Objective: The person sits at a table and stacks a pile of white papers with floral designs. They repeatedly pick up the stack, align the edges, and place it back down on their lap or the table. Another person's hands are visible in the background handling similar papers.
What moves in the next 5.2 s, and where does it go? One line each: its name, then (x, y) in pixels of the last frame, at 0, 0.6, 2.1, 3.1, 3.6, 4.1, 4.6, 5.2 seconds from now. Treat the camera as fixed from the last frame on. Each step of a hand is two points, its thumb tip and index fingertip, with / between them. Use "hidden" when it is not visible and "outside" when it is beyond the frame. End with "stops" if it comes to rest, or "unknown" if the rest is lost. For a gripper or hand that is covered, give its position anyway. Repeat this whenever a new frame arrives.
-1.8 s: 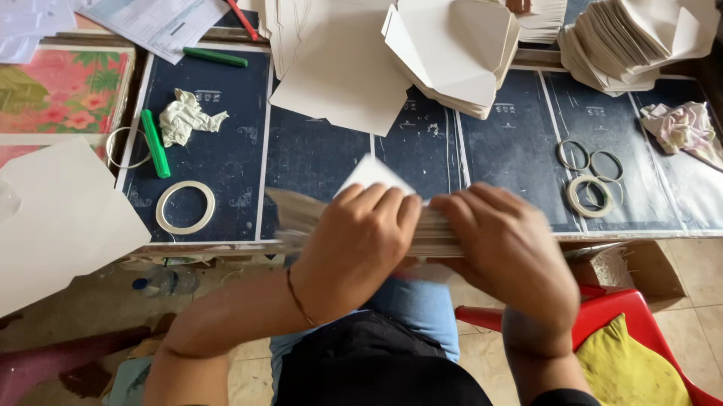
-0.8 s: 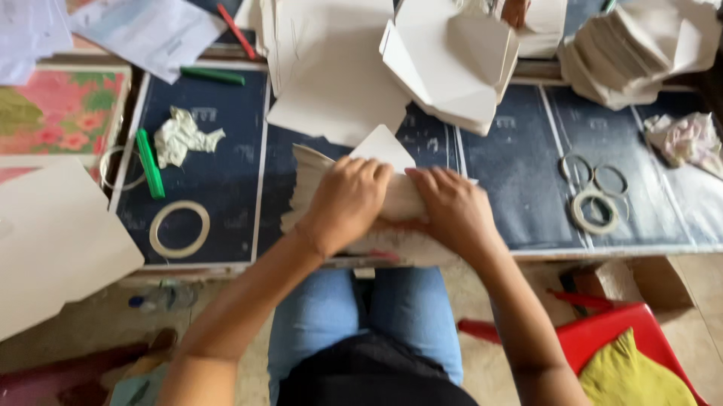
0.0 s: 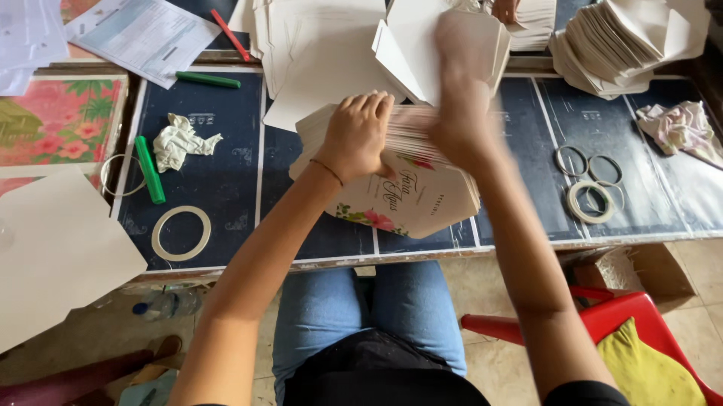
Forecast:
stack of floral printed envelopes: (390, 171) (379, 193) (372, 170) (372, 178) (557, 185) (535, 172) (549, 166) (549, 166)
left hand: (399, 185)/(390, 98) (381, 158)/(375, 151) (353, 181)/(340, 106) (346, 199)/(270, 170) (515, 177)/(493, 196) (512, 194)/(482, 157) (281, 208)/(277, 195) (281, 205)/(281, 197)
right hand: (464, 119)/(457, 26) (400, 194)/(409, 148) (411, 170)/(440, 128) (419, 202)/(442, 172) (596, 188)/(600, 205) (560, 167)/(574, 181) (480, 59)/(498, 35) (393, 75)/(411, 66)

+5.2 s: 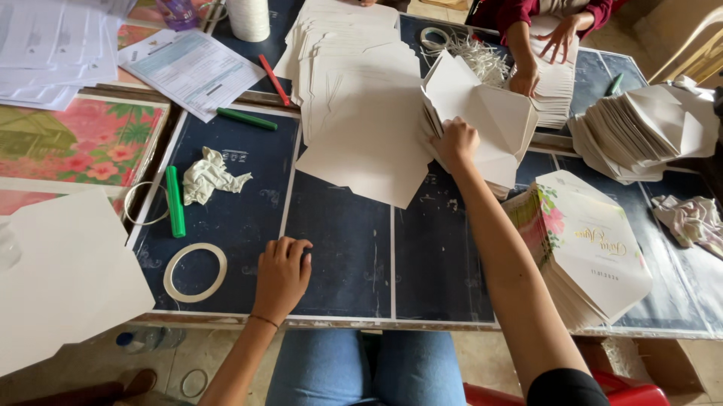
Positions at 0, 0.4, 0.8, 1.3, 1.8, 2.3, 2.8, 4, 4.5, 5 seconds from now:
stack of floral printed envelopes: (478, 116) (479, 118) (464, 119) (430, 214) (419, 214) (418, 224) (416, 244) (398, 349) (393, 343) (385, 344)
left hand: (307, 255)/(309, 247) (308, 254)/(309, 247) (313, 251)/(304, 231) (365, 258)/(344, 221) (393, 255)/(347, 182) (386, 245)/(348, 203) (376, 261)/(314, 221) (381, 349)/(363, 301) (379, 344)/(367, 296) outside
right hand: (428, 138)/(446, 132) (432, 133)/(444, 133) (479, 121)/(494, 129) (509, 238)/(524, 217) (493, 247)/(502, 215) (477, 251)/(505, 218) (475, 296)/(497, 259) outside/(433, 382) (408, 356)/(409, 302) (409, 341)/(405, 294)

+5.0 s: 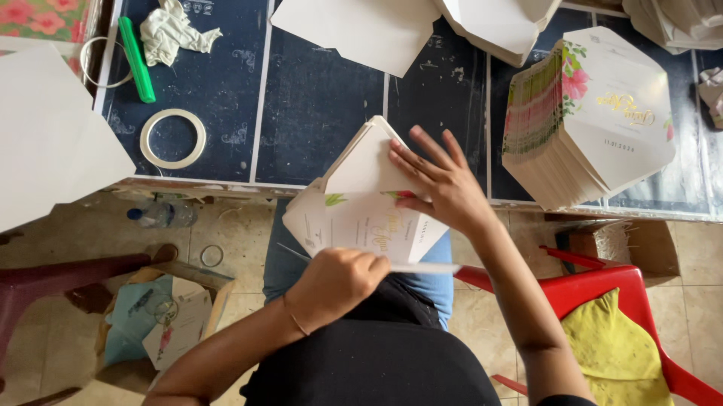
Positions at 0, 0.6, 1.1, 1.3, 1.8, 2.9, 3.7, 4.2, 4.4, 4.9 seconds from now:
stack of floral printed envelopes: (367, 209) (362, 208) (363, 212) (363, 214) (367, 216) (356, 226) (361, 225) stops
left hand: (376, 266)/(382, 266) (382, 252)/(401, 222) (381, 282)/(371, 272) (378, 272)/(364, 288) (386, 272)/(381, 268) (366, 273)/(365, 291) (372, 295)/(393, 264) (365, 274)/(411, 258) (364, 278)/(376, 275) (358, 279)/(373, 278)
right hand: (391, 205)/(388, 156) (408, 224)/(409, 233) (412, 188)/(420, 202) (401, 202)/(415, 216) (400, 213)/(384, 194) (385, 207)/(373, 173) (397, 266)/(387, 242) (408, 218)/(396, 198) (393, 204)/(382, 178) (391, 202)/(378, 198)

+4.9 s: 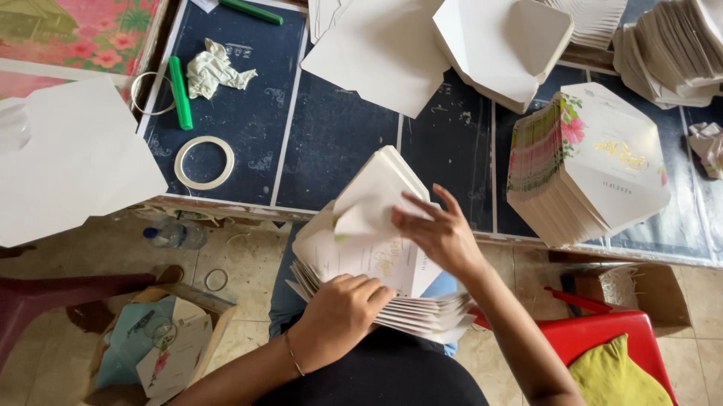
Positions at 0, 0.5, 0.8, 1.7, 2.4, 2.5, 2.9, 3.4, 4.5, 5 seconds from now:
stack of floral printed envelopes: (377, 248) (377, 246) (378, 246) (380, 248) (380, 250) (379, 251) (379, 255) (384, 253) stops
left hand: (371, 299)/(385, 298) (375, 304)/(389, 291) (377, 305)/(413, 268) (380, 320)/(413, 276) (375, 316)/(389, 297) (375, 313)/(383, 290) (394, 357)/(392, 288) (411, 342)/(396, 294) (422, 331)/(426, 270) (422, 333)/(418, 275)
right hand: (404, 228)/(392, 223) (400, 237)/(394, 211) (400, 249)/(394, 210) (414, 244)/(400, 226) (404, 227)/(390, 219) (398, 264)/(391, 255) (413, 228)/(399, 228) (411, 230)/(432, 185) (416, 238)/(412, 198) (410, 232)/(410, 186)

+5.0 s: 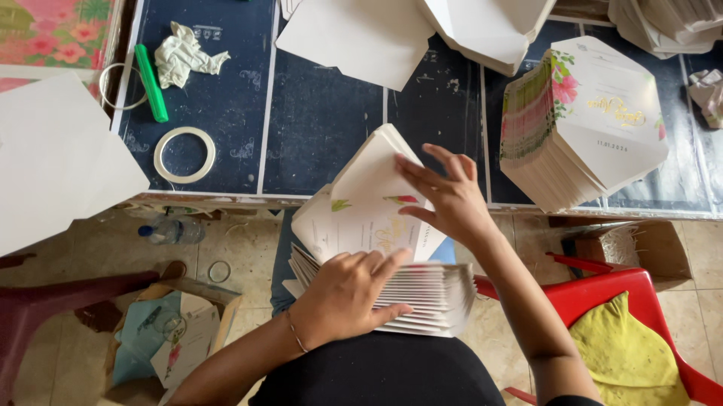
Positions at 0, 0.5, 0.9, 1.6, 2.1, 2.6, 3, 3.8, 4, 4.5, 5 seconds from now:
left hand: (415, 311)/(408, 253) (413, 309)/(396, 259) (412, 308)/(415, 258) (411, 321)/(400, 268) (413, 322)/(394, 269) (413, 317)/(391, 273) (415, 312)/(391, 262) (412, 315)/(397, 246) (415, 318)/(389, 270) (417, 314)/(395, 271) (416, 309)/(405, 248)
right hand: (400, 210)/(396, 163) (399, 213)/(392, 170) (403, 205)/(396, 167) (407, 209)/(391, 199) (402, 206)/(398, 197) (403, 208)/(395, 205) (397, 212)/(390, 179) (408, 190)/(426, 208) (412, 188)/(417, 155) (407, 212)/(395, 171) (403, 211)/(396, 170)

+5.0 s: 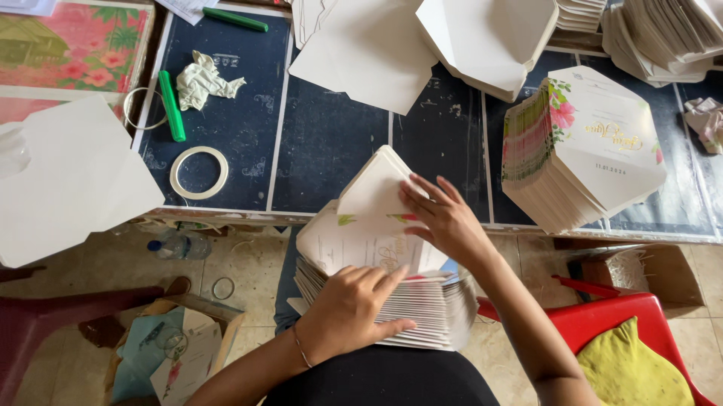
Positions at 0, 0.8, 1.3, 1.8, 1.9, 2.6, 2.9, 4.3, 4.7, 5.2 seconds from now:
left hand: (418, 326)/(408, 266) (418, 326)/(404, 261) (422, 332)/(402, 286) (422, 332)/(396, 286) (420, 328)/(400, 280) (419, 322)/(405, 269) (421, 325)/(397, 279) (424, 321)/(404, 272) (425, 328)/(400, 282) (420, 323)/(423, 262)
right hand: (405, 231)/(399, 191) (407, 230)/(431, 240) (408, 229)/(410, 217) (416, 217)/(398, 211) (411, 228)/(398, 223) (411, 268)/(405, 250) (396, 230)/(389, 193) (402, 233)/(401, 223) (400, 239)/(391, 206) (407, 225)/(401, 200)

